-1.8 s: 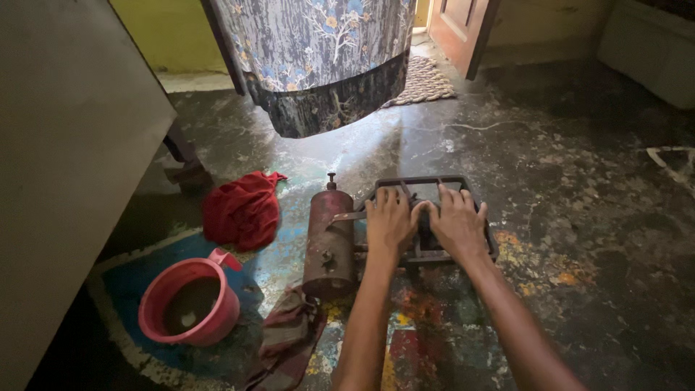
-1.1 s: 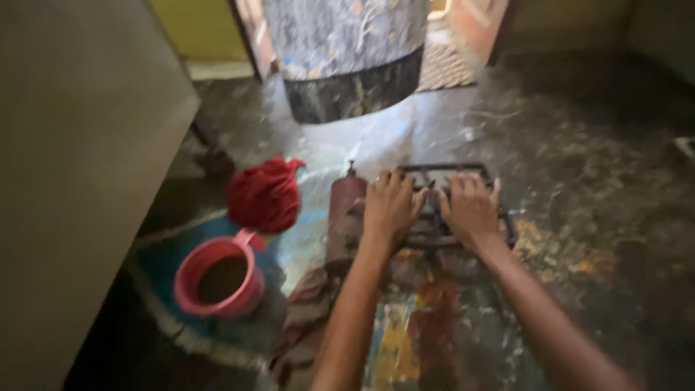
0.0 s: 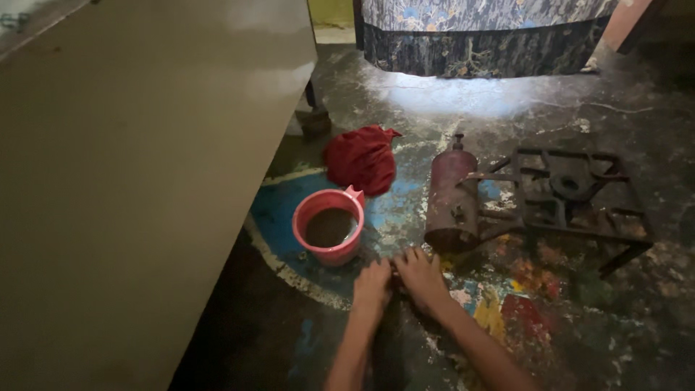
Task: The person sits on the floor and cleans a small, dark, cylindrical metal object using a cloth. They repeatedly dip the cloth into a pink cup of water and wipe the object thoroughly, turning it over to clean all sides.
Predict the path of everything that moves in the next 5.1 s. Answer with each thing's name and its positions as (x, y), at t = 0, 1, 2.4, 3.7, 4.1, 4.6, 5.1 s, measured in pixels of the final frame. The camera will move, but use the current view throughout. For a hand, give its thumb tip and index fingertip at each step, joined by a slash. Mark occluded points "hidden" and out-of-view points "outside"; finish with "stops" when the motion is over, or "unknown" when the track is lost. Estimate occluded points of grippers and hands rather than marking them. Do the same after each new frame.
grey and maroon cleaning cloth: (397, 285) (352, 223) (348, 241) (339, 216) (340, 203) (343, 184) (345, 156)
left hand: (389, 280)/(385, 263) (340, 208)/(337, 195) (341, 228)/(342, 222) (334, 198)/(336, 192) (314, 191)/(315, 176) (367, 218)/(328, 181) (346, 187)/(338, 176)
right hand: (402, 276)/(398, 257) (353, 203)/(354, 195) (354, 230)/(353, 228) (345, 210)/(329, 191) (348, 183)/(352, 170) (346, 156)/(338, 147) (352, 106)/(338, 95)

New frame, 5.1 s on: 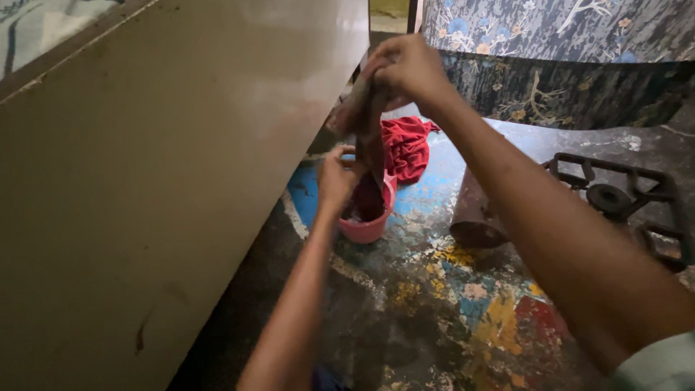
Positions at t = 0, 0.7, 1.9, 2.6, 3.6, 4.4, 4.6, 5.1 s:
grey and maroon cleaning cloth: (367, 130) (363, 139) (363, 178) (359, 145) (365, 165) (363, 186) stops
left hand: (365, 163)/(358, 151) (394, 185)/(377, 164) (340, 140)/(342, 129) (344, 130)/(347, 124) (359, 168)/(363, 156) (355, 179)/(358, 169) (357, 176)/(360, 163) (359, 187)/(356, 180)
right hand: (380, 78)/(366, 65) (373, 91)/(361, 84) (385, 199)/(393, 174) (355, 175)/(361, 158) (357, 194)/(362, 152) (360, 205)/(364, 195) (360, 204)/(366, 191) (365, 198)/(370, 187)

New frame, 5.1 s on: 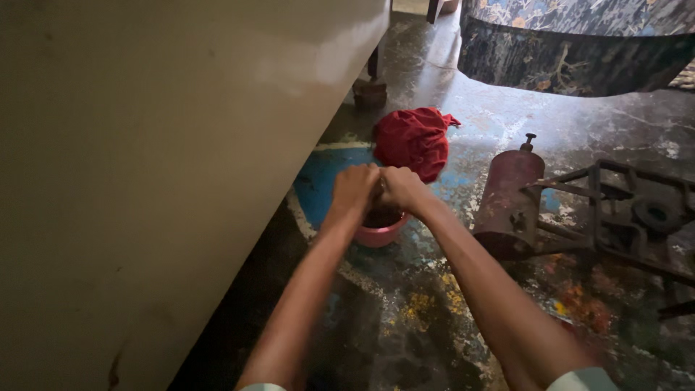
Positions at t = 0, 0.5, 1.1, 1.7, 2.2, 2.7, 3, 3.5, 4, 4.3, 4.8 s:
grey and maroon cleaning cloth: (379, 190) (381, 195) (375, 193) (388, 180) (386, 179) (378, 181) (377, 187) (385, 177) (381, 182) (385, 182) (377, 179)
left hand: (372, 185)/(369, 178) (373, 187)/(374, 185) (384, 211)/(367, 197) (373, 185)/(378, 156) (374, 178)/(373, 172) (384, 196)/(373, 182) (369, 205)/(366, 196) (371, 171)/(378, 151) (369, 175)/(368, 171) (380, 180)/(378, 174) (379, 200)/(367, 186)
right hand: (379, 198)/(385, 186) (387, 196)/(380, 175) (383, 196)/(384, 186) (377, 187)/(383, 182) (384, 196)/(388, 189) (386, 186)/(385, 175) (381, 188)/(384, 176) (387, 185)/(389, 176) (376, 206)/(386, 200) (391, 194)/(395, 183) (374, 197)/(388, 177)

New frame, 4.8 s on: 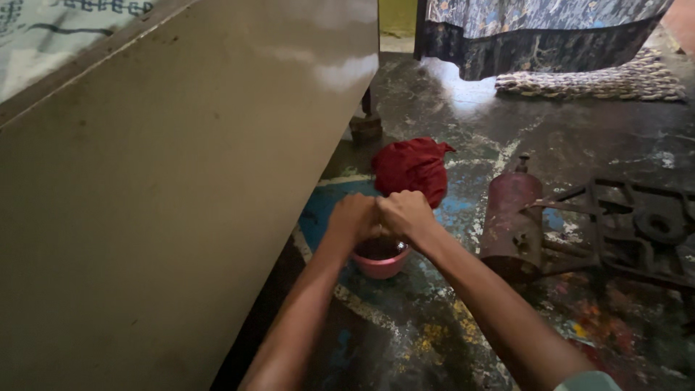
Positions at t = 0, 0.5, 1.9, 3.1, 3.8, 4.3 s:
grey and maroon cleaning cloth: (378, 211) (381, 202) (647, 240) (693, 330) (576, 337) (554, 357)
small dark cylindrical metal burner cap: (660, 225) (660, 225) (660, 225) (660, 225) (518, 322) (483, 318)
left hand: (381, 231)/(369, 218) (386, 224)/(367, 200) (661, 205)/(618, 206) (693, 255)/(660, 223) (558, 315)/(548, 312) (513, 302)/(515, 308)
right hand: (376, 229)/(389, 208) (395, 209)/(389, 185) (671, 205)/(662, 193) outside (562, 331)/(597, 324) (578, 357)/(578, 327)

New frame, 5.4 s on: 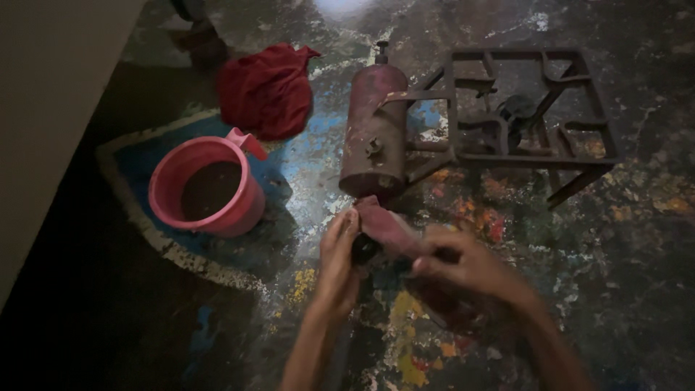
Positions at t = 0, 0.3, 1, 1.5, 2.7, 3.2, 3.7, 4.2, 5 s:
grey and maroon cleaning cloth: (407, 248) (465, 245) (462, 262) (451, 302) (450, 317) (438, 327) (448, 321) (446, 320) (440, 337)
small dark cylindrical metal burner cap: (365, 248) (408, 274) (399, 264) (385, 264) (397, 272) (396, 271) (385, 277) (384, 275) (391, 277)
left hand: (356, 214)/(371, 212) (400, 235)/(414, 247) (376, 228)/(418, 235) (353, 233)/(395, 243) (386, 237)/(412, 247) (379, 239)/(414, 242) (377, 253)/(412, 261) (360, 250)/(396, 242) (348, 226)/(425, 254)
right hand: (412, 266)/(418, 261) (495, 215)/(483, 178) (415, 274)/(406, 253) (401, 283)/(405, 255) (415, 278)/(407, 255) (410, 278)/(408, 252) (395, 314)/(380, 286) (409, 285)/(395, 256) (410, 288)/(395, 268)

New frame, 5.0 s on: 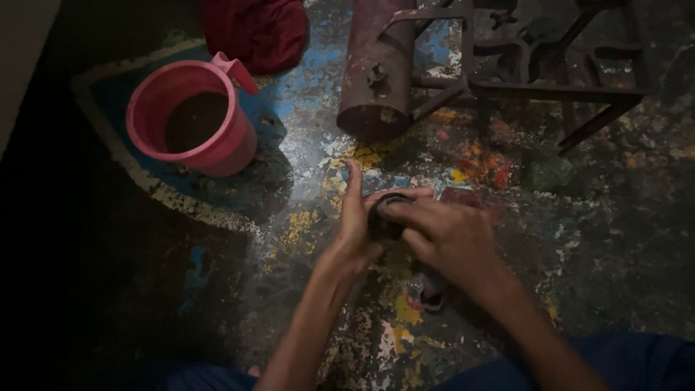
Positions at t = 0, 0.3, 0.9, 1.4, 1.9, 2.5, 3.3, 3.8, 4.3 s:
grey and maroon cleaning cloth: (437, 277) (435, 270) (457, 232) (440, 273) (447, 231) (438, 277) (438, 283) (441, 277) (433, 275)
left hand: (346, 162)/(426, 195) (331, 175)/(416, 183) (341, 173)/(425, 193) (341, 169)/(427, 185) (354, 172)/(430, 195) (380, 172)/(419, 204) (402, 249)/(396, 193) (405, 252)/(395, 196) (401, 246)/(394, 195)
right hand: (408, 230)/(393, 210) (412, 223)/(406, 197) (393, 242)/(387, 215) (417, 221)/(402, 196) (402, 237)/(402, 211) (418, 226)/(406, 200) (417, 226)/(411, 204) (418, 221)/(406, 199) (409, 216)/(413, 211)

